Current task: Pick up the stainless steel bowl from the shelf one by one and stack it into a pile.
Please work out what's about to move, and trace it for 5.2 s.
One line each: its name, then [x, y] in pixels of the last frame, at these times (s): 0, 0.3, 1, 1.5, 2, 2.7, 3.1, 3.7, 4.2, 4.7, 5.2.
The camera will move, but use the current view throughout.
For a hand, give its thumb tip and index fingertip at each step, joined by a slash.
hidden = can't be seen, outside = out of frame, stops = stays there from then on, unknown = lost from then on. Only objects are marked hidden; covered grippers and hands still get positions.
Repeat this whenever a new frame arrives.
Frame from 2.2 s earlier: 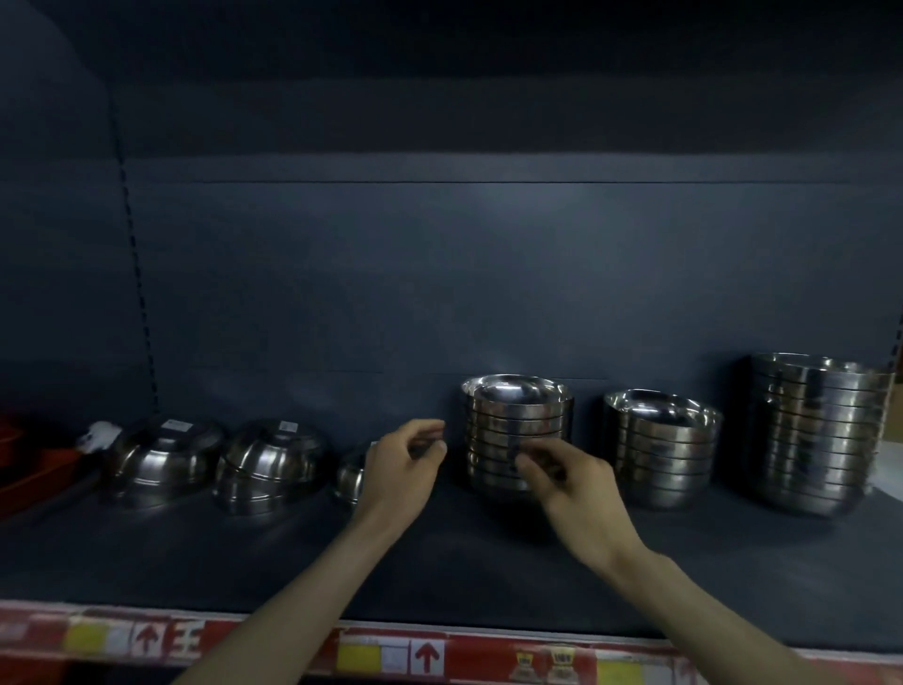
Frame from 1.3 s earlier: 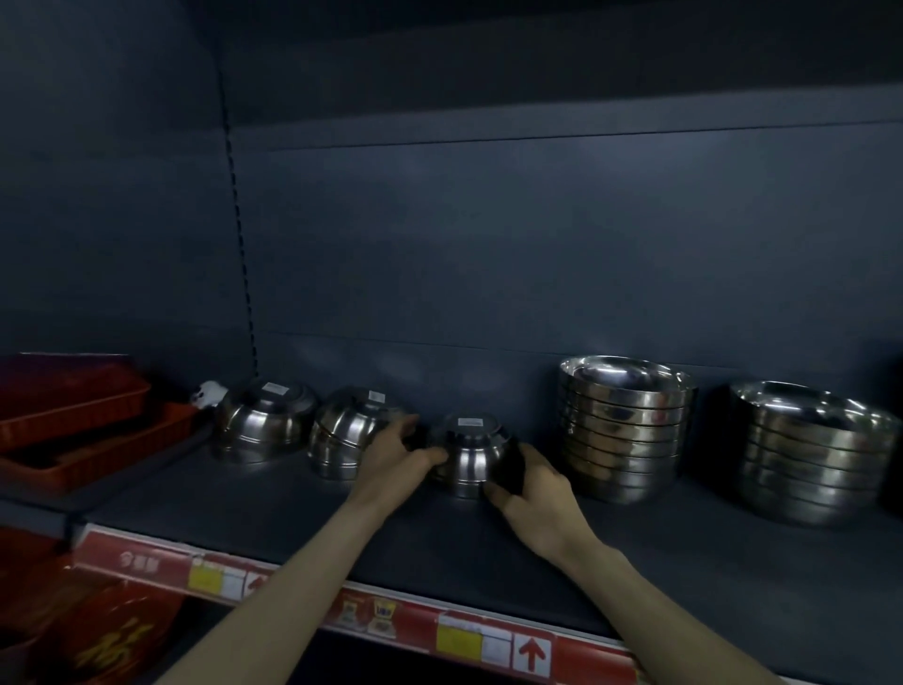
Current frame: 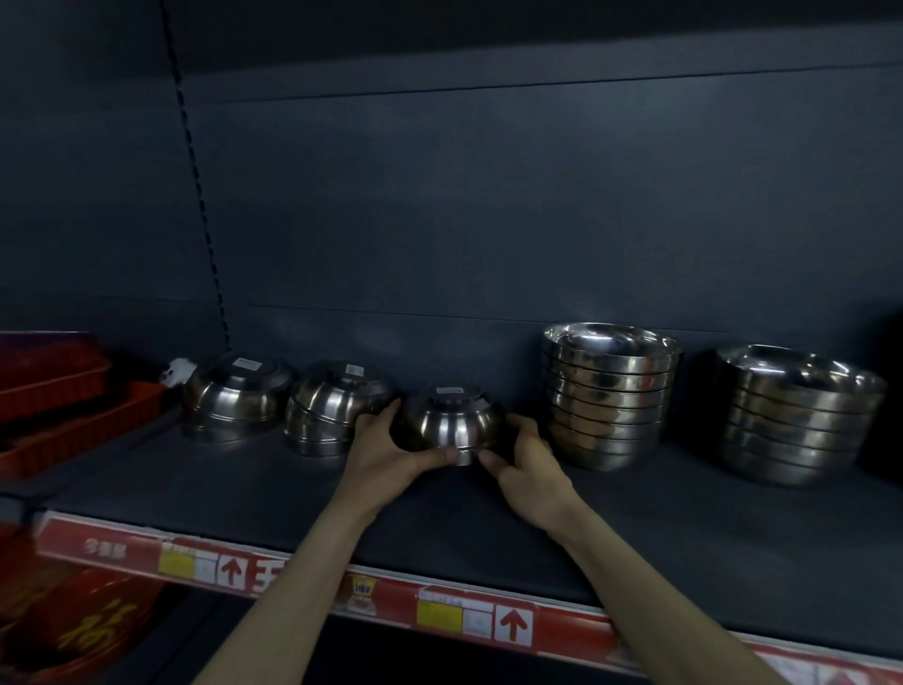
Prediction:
stainless steel bowl: [450, 424] [451, 405] [465, 334] [638, 306] [721, 284] [788, 298] [781, 290] [770, 285] [701, 282] [643, 292] [627, 324]
left hand: [456, 457]/[431, 407] [454, 432]/[404, 376] [435, 377]/[396, 318] [562, 369]/[508, 296] [617, 349]/[559, 273] [624, 423]/[603, 275] [653, 422]/[576, 256] [654, 310]/[605, 262] [645, 298]/[594, 252] [615, 301]/[589, 267] [599, 343]/[580, 311]
right hand: [483, 450]/[511, 415] [483, 438]/[510, 400] [505, 368]/[534, 333] [666, 350]/[682, 306] [757, 357]/[752, 301] [885, 269]/[797, 298] [901, 265]/[785, 279] [843, 322]/[789, 251] [768, 292]/[762, 252] [693, 295]/[691, 271] [668, 334]/[672, 313]

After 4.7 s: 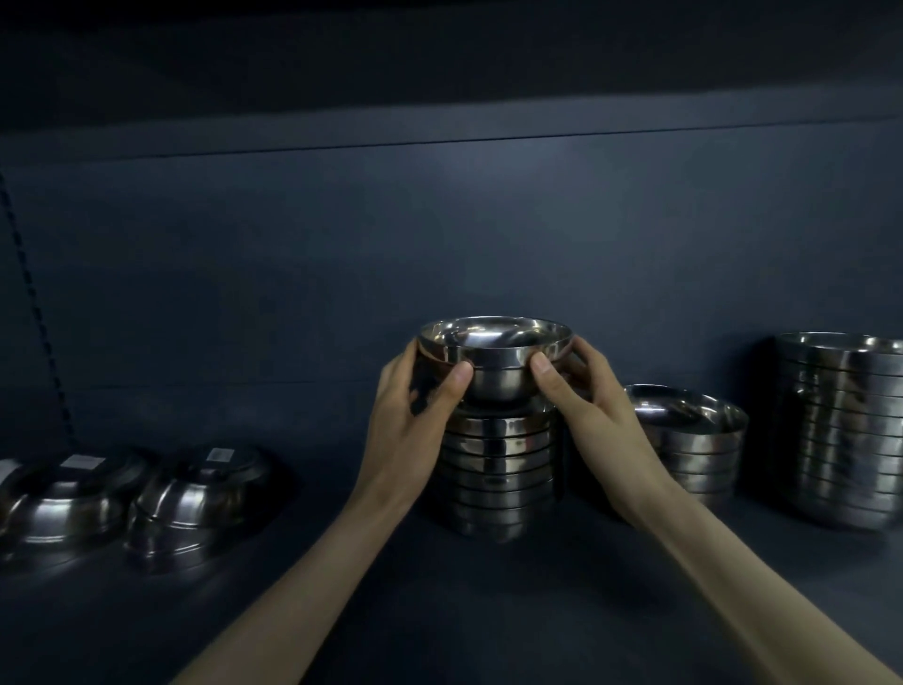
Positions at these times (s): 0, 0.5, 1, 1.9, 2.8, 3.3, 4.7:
stainless steel bowl: [494, 356] [494, 385] [491, 391] stops
stainless steel bowl: [205, 487] [205, 487] [205, 487] [205, 487] [205, 487] [207, 491] [209, 459]
left hand: [469, 367]/[448, 327] [467, 409]/[452, 372] [467, 417]/[455, 383] [332, 462]/[319, 425] [131, 604]/[131, 564] [176, 553]/[127, 494] [194, 522]/[124, 450]
right hand: [542, 356]/[554, 324] [534, 394]/[547, 365] [532, 411]/[551, 377] [433, 484]/[465, 419] [237, 596]/[277, 532] [219, 559]/[233, 523] [206, 522]/[223, 466]

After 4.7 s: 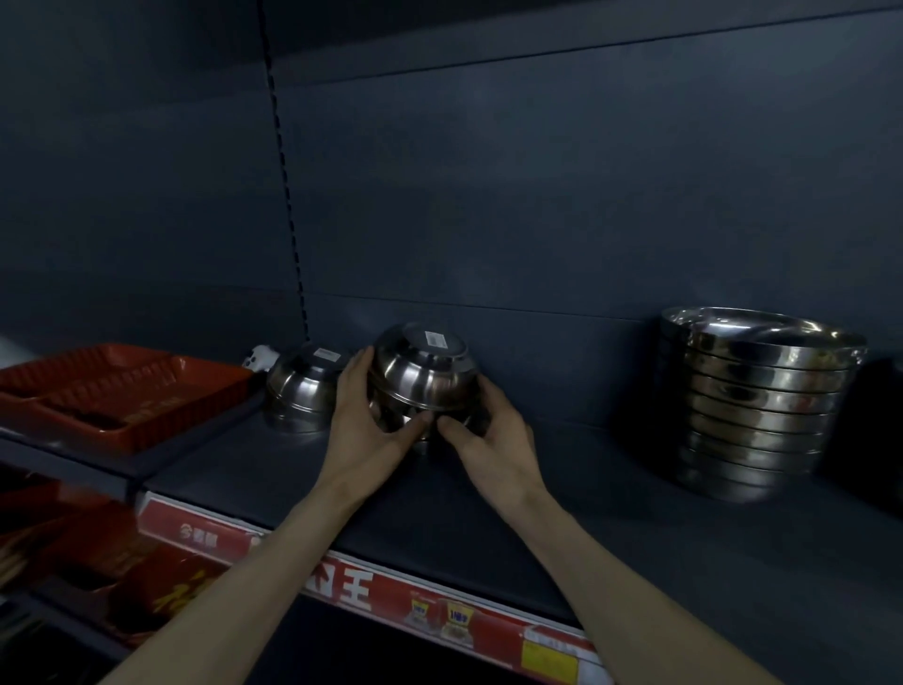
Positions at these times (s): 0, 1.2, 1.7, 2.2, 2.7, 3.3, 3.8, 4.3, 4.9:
stainless steel bowl: [425, 369] [624, 323] [823, 307] [897, 284] outside outside [850, 285] [779, 290] [762, 319]
left hand: [432, 418]/[376, 347] [620, 374]/[555, 297] [864, 343]/[737, 271] outside/[796, 254] [822, 474]/outside outside/[822, 243] [828, 280]/[772, 243] [738, 297]/[730, 261] [730, 335]/[717, 301]
right hand: [445, 420]/[455, 375] [708, 369]/[753, 293] outside outside outside outside outside [875, 293]/[876, 250] [845, 339]/[829, 314]

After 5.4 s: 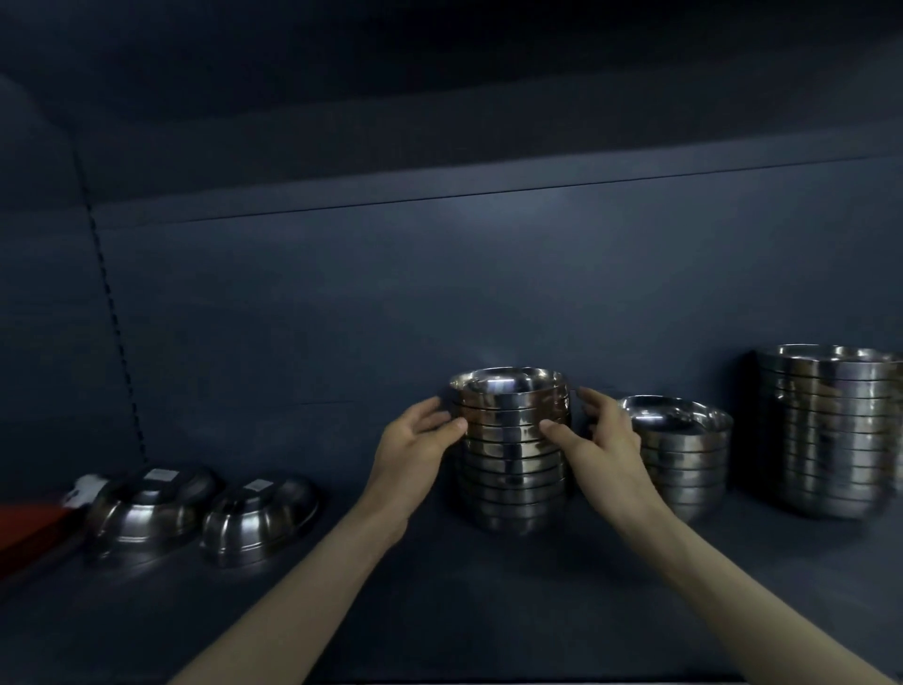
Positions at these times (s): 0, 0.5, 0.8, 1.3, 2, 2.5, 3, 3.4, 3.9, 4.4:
stainless steel bowl: [260, 517] [260, 517] [260, 517] [260, 517] [257, 516] [257, 515] [256, 504] [252, 477] [252, 428] [366, 384]
left hand: [461, 420]/[440, 394] [415, 489]/[415, 462] [355, 525]/[354, 497] [241, 555]/[226, 523] [220, 531]/[206, 501] [236, 528]/[225, 496] [236, 521]/[229, 488] [227, 503]/[194, 466] [213, 451]/[203, 415] [330, 421]/[295, 363]
right hand: [548, 418]/[578, 383] [494, 502]/[508, 463] [429, 529]/[445, 485] [318, 545]/[336, 507] [290, 528]/[301, 494] [269, 538]/[291, 516] [260, 537]/[291, 496] [267, 497]/[306, 450] [275, 455]/[334, 392] [386, 402]/[436, 349]

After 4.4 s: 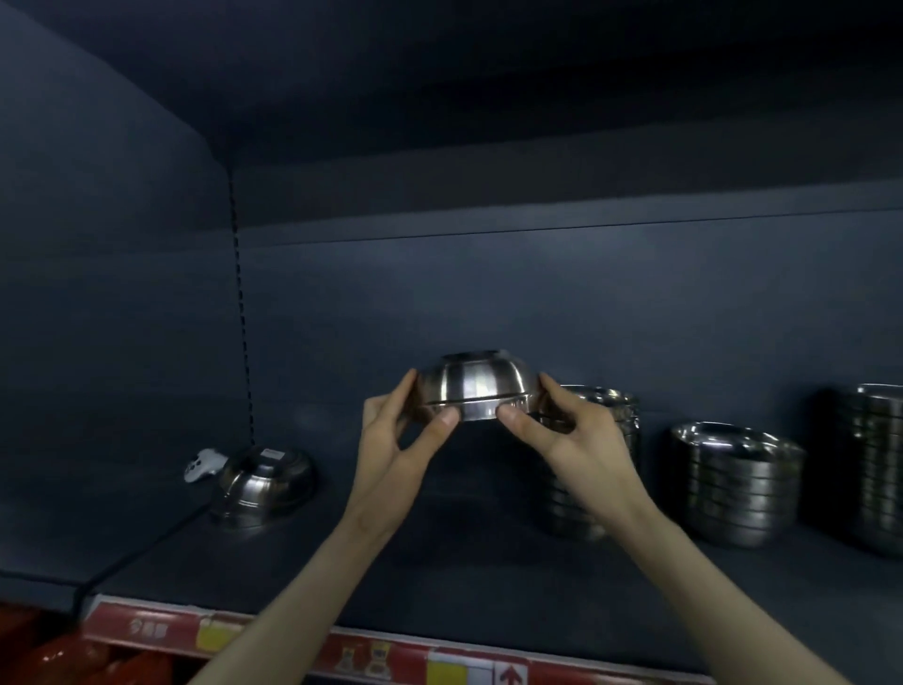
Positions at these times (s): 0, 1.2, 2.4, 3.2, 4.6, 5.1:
stainless steel bowl: [477, 387] [584, 423] [574, 391] [580, 378] [581, 389] [581, 389]
left hand: [453, 414]/[416, 366] [542, 488]/[515, 375] [547, 399]/[546, 378] [561, 380]/[559, 361] [548, 434]/[548, 412] [477, 489]/[474, 456]
right hand: [502, 402]/[531, 363] [654, 363]/[623, 427] [619, 394]/[622, 363] [613, 377]/[611, 371] [623, 419]/[620, 430] [542, 487]/[546, 470]

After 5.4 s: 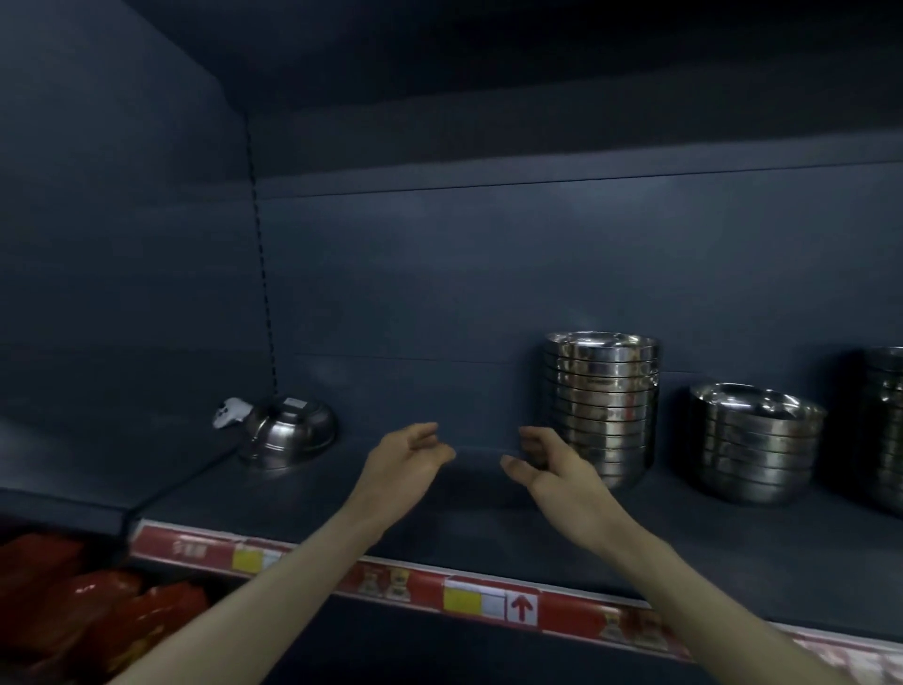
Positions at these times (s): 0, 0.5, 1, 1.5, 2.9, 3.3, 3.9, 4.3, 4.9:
stainless steel bowl: [289, 427] [289, 427] [289, 427] [290, 420] [290, 399] [291, 387] [352, 333] [449, 324] [603, 325]
left hand: [450, 449]/[438, 420] [322, 479]/[314, 447] [298, 441]/[258, 407] [297, 452]/[263, 406] [295, 433]/[248, 387] [286, 419]/[238, 380] [347, 363]/[295, 326] [459, 361]/[393, 318] [606, 350]/[537, 309]
right hand: [504, 454]/[518, 426] [402, 477]/[422, 440] [325, 458]/[347, 427] [288, 443]/[313, 417] [287, 423]/[317, 386] [297, 412]/[321, 376] [360, 353]/[374, 332] [472, 352]/[487, 320] [684, 350]/[670, 308]

